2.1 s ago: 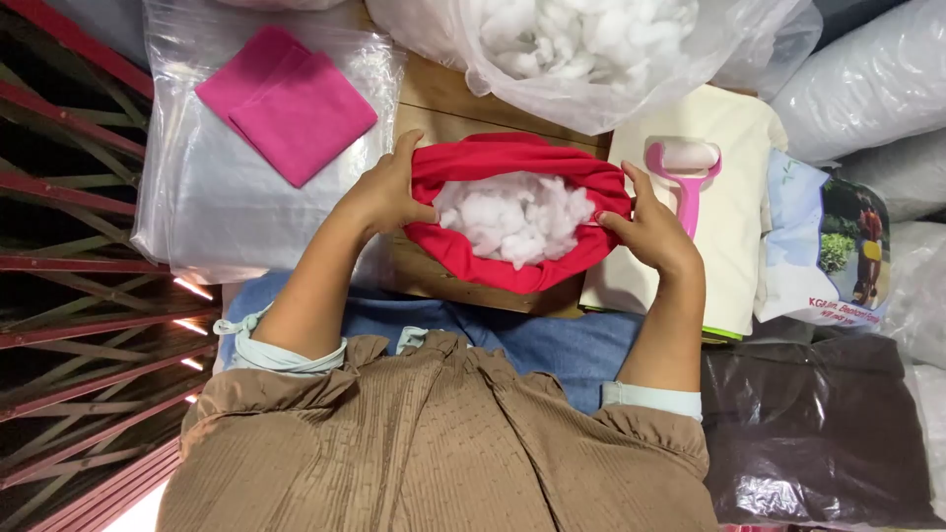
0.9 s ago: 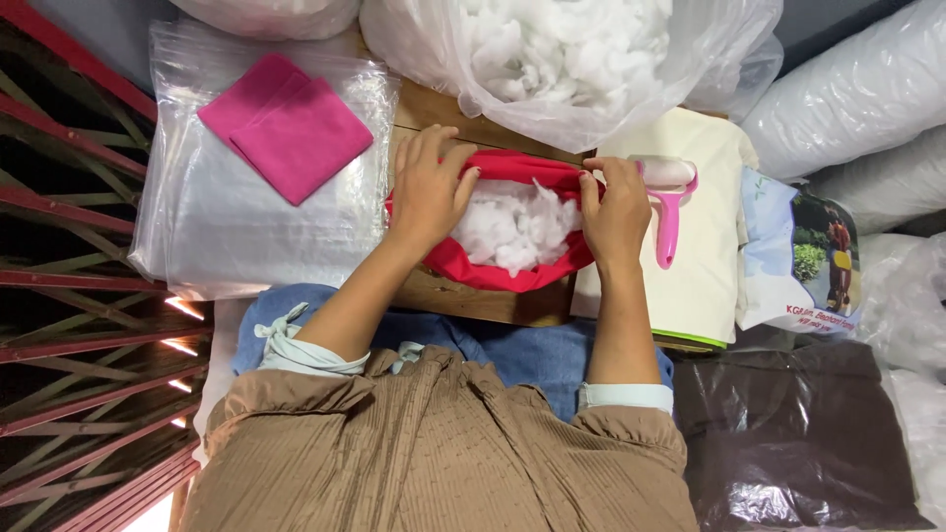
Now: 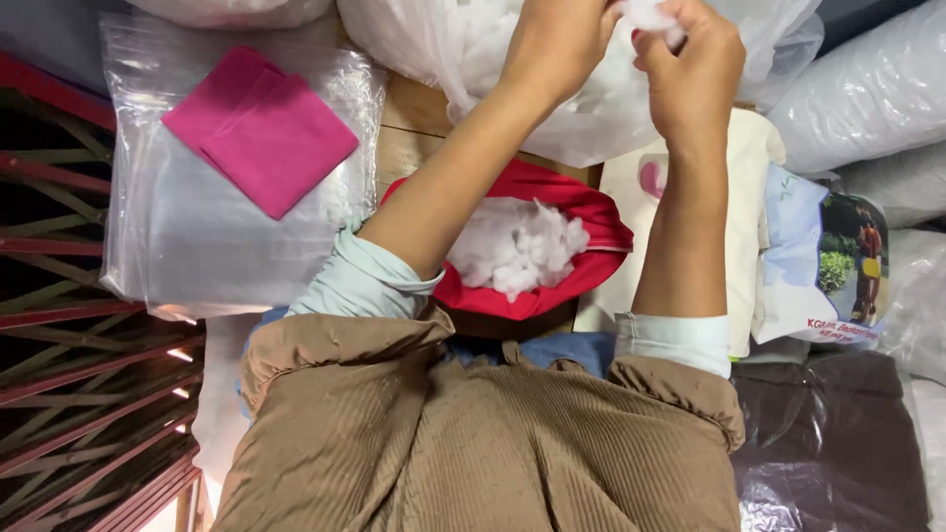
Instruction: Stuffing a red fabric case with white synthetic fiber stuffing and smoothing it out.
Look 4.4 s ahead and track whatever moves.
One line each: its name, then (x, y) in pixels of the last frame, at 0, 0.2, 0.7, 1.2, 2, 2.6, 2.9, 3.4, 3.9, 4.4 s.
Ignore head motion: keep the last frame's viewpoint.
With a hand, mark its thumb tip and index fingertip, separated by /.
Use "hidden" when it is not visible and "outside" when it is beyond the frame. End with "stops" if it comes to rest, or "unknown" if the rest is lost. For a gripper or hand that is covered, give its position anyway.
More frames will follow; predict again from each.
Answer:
small tuft of white fiber stuffing: (650, 18) (699, 67) hidden hidden hidden hidden hidden hidden hidden hidden
large clump of white fiber stuffing: hidden hidden hidden hidden hidden hidden hidden (563, 29) (630, 18) (550, 168)
left hand: (617, 9)/outside (635, 35)/(634, 32) (511, 243)/(514, 230) (518, 256)/(525, 230) (521, 230)/(517, 240) (494, 220)/(492, 219) (497, 269)/(494, 241) (539, 70)/(542, 74) (583, 44)/outside (536, 237)/(501, 113)
right hand: (648, 39)/(649, 13) (678, 89)/(683, 52) (576, 234)/(581, 200) (567, 246)/(569, 241) (576, 243)/(580, 227) (541, 259)/(536, 237) (544, 263)/(544, 245) (566, 102)/(604, 34) (666, 29)/(667, 15) (588, 162)/(613, 146)

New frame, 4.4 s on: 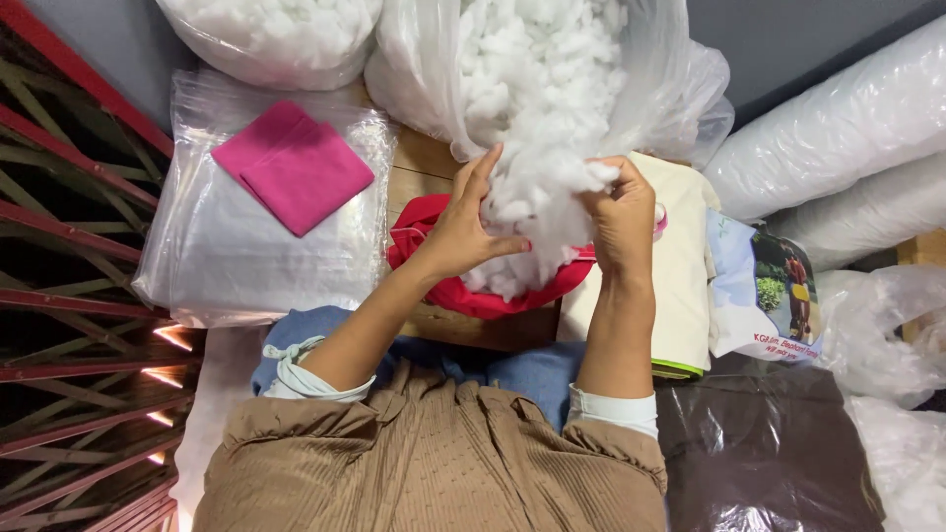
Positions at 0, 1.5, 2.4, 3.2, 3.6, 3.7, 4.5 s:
large clump of white fiber stuffing: (541, 185) (526, 229) (516, 261) (508, 258) stops
left hand: (530, 243)/(502, 143) (484, 293)/(503, 249) (603, 94)/(612, 70) (468, 269)/(476, 253) (467, 261)/(474, 251) (469, 261)/(472, 244) (491, 287)/(489, 258)
right hand: (572, 183)/(591, 171) (524, 298)/(520, 265) (621, 125)/(637, 94) (544, 274)/(548, 261) (516, 270)/(522, 243) (503, 277)/(517, 247) (518, 255)/(515, 223)

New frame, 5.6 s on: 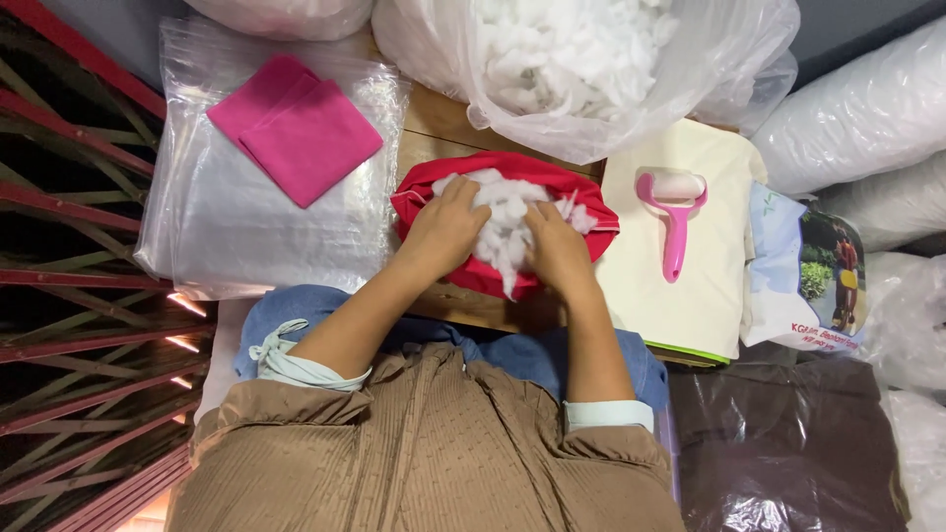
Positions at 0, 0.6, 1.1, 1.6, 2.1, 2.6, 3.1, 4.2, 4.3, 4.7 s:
left hand: (470, 232)/(479, 214) (486, 249)/(496, 202) (502, 292)/(507, 208) (492, 252)/(502, 198) (514, 228)/(521, 209) (510, 253)/(515, 225) (474, 229)/(476, 207) (468, 237)/(469, 211) (476, 246)/(484, 210) (485, 250)/(491, 210)
right hand: (527, 251)/(520, 210) (516, 240)/(511, 202) (524, 274)/(530, 199) (519, 267)/(511, 219) (534, 252)/(541, 245) (562, 257)/(562, 217) (520, 260)/(511, 222) (536, 257)/(527, 217) (549, 267)/(535, 218) (520, 237)/(514, 211)

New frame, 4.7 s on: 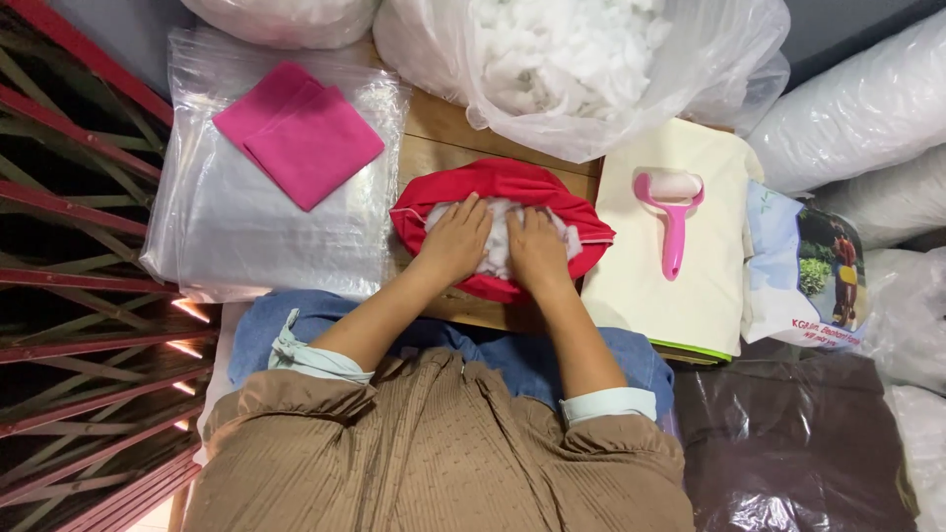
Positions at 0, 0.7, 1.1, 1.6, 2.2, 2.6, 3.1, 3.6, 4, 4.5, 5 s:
left hand: (483, 252)/(488, 213) (526, 273)/(520, 244) (469, 242)/(470, 222) (442, 234)/(462, 224) (453, 228)/(451, 226) (495, 261)/(488, 225) (480, 250)/(473, 226) (496, 242)/(506, 211) (508, 257)/(516, 229) (474, 271)/(493, 237) (463, 262)/(493, 226)
right hand: (517, 239)/(511, 213) (552, 259)/(553, 232) (538, 269)/(527, 254) (467, 263)/(453, 258) (518, 233)/(521, 229) (520, 243)/(513, 226) (535, 250)/(530, 229) (559, 262)/(551, 240) (521, 271)/(509, 263) (531, 265)/(533, 239) (517, 275)/(516, 223)

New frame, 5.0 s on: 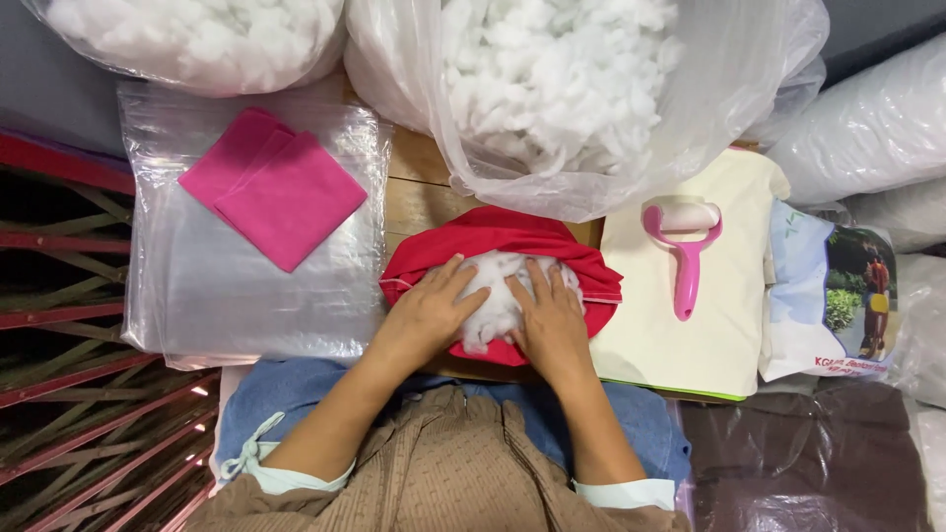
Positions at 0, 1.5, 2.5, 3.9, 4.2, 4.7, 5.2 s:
red fabric cushion case: (500, 281) (535, 318) (526, 347) (492, 297) (484, 290) stops
left hand: (455, 325)/(484, 288) (418, 287)/(431, 281) (385, 255)/(403, 252) (456, 318)/(444, 303) (463, 255)/(443, 231) (470, 246)/(463, 219) (465, 306)/(460, 274)
right hand: (515, 333)/(510, 277) (646, 270)/(629, 266) (679, 347)/(660, 307) (474, 282)/(472, 267) (510, 244)/(527, 224) (495, 238)/(510, 207) (507, 301)/(506, 276)

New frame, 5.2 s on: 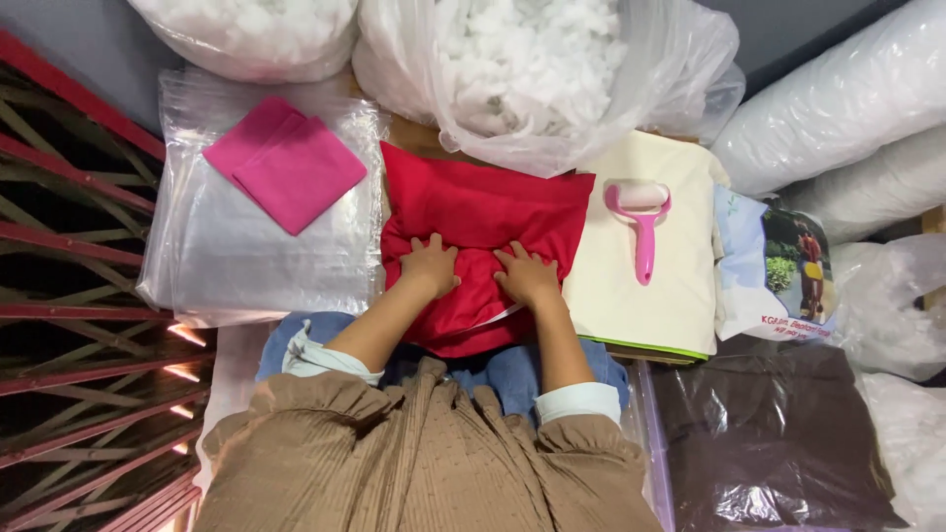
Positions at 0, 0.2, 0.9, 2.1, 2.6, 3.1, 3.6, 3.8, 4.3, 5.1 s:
red fabric cushion case: (483, 247) (483, 247) (483, 247) (491, 240) (524, 352) (526, 237) (489, 260) (481, 267) stops
left hand: (458, 277)/(453, 251) (458, 265)/(447, 248) (467, 244)/(456, 225) (419, 311)/(427, 256) (395, 268)/(405, 249) (371, 294)/(383, 268) (427, 325)/(416, 312) (478, 260)/(474, 225) (470, 235)/(466, 204) (441, 248)/(426, 220)
right hand: (496, 273)/(495, 253) (485, 244)/(484, 228) (508, 238)/(532, 221) (581, 262)/(578, 261) (681, 292)/(657, 270) (696, 261)/(674, 237) (553, 318)/(555, 273) (482, 265)/(491, 230) (486, 229)/(497, 197) (504, 257)/(521, 229)

